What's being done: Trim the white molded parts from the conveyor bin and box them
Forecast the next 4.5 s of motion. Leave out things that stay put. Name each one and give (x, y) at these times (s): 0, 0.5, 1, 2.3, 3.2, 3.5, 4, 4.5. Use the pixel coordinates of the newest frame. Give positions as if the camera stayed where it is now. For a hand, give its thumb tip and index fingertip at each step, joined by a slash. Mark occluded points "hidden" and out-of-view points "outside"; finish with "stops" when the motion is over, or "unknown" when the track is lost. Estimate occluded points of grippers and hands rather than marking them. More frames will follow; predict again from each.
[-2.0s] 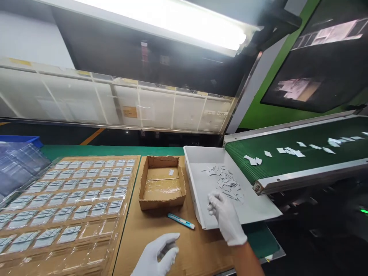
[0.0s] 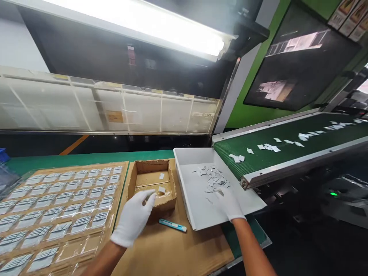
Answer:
small white square molded part: hidden hidden hidden (176, 239) (166, 199) stops
small white square molded part: hidden hidden hidden hidden (206, 197) (176, 235) (178, 242) (178, 241)

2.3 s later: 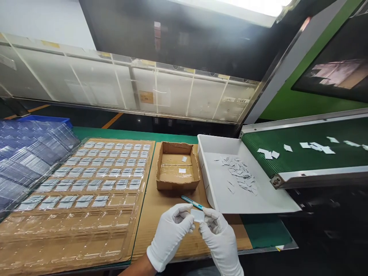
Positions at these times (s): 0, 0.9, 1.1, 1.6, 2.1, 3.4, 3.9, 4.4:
small white square molded part: (198, 215) (189, 180) stops
small white square molded part: hidden (227, 187) (196, 212) (198, 218) (198, 218) (179, 172) stops
left hand: (195, 217)/(193, 208) (197, 218)/(195, 216) (201, 209)/(199, 206) (194, 218)/(189, 216) (193, 216)/(189, 210) unknown
right hand: (200, 220)/(201, 211) (222, 184)/(224, 186) (204, 212)/(199, 209) (195, 223)/(198, 211) (197, 223)/(198, 211) (232, 146)/(234, 144) (228, 166)/(230, 167) unknown

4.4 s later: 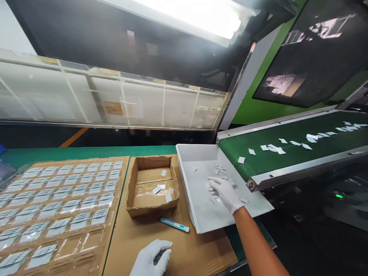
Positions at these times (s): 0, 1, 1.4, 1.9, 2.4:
small white square molded part: hidden (164, 248) (174, 233) (153, 189) (153, 189)

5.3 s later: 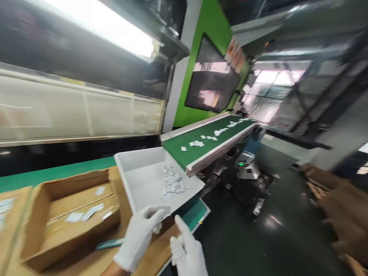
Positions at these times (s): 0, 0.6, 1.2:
small white square molded part: (166, 210) (161, 198) (104, 195)
left hand: (162, 211)/(163, 215) (162, 195)/(159, 200) (79, 201)/(83, 204)
right hand: (171, 241)/(174, 217) (160, 213)/(161, 200) (113, 197)/(110, 201)

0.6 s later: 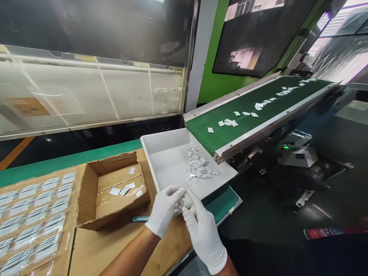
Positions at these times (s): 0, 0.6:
small white square molded part: (185, 196) (133, 180)
left hand: (186, 187)/(183, 190) (112, 182)/(117, 184)
right hand: (185, 207)/(186, 190) (140, 180)/(139, 183)

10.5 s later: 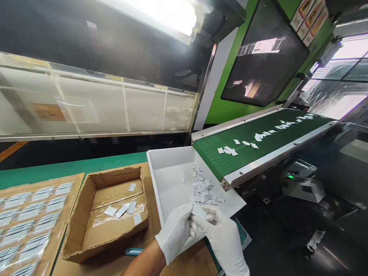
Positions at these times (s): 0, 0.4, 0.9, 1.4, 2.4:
small white square molded part: (199, 212) (187, 218) (171, 228) (154, 246) (144, 248)
left hand: (195, 201)/(195, 217) (182, 208)/(185, 227) (162, 219)/(167, 242) (153, 240)/(149, 255) (135, 242)/(147, 254)
right hand: (195, 215)/(200, 208) (184, 224)/(190, 212) (167, 234)/(176, 219) (147, 254)/(152, 240) (141, 257)/(152, 238)

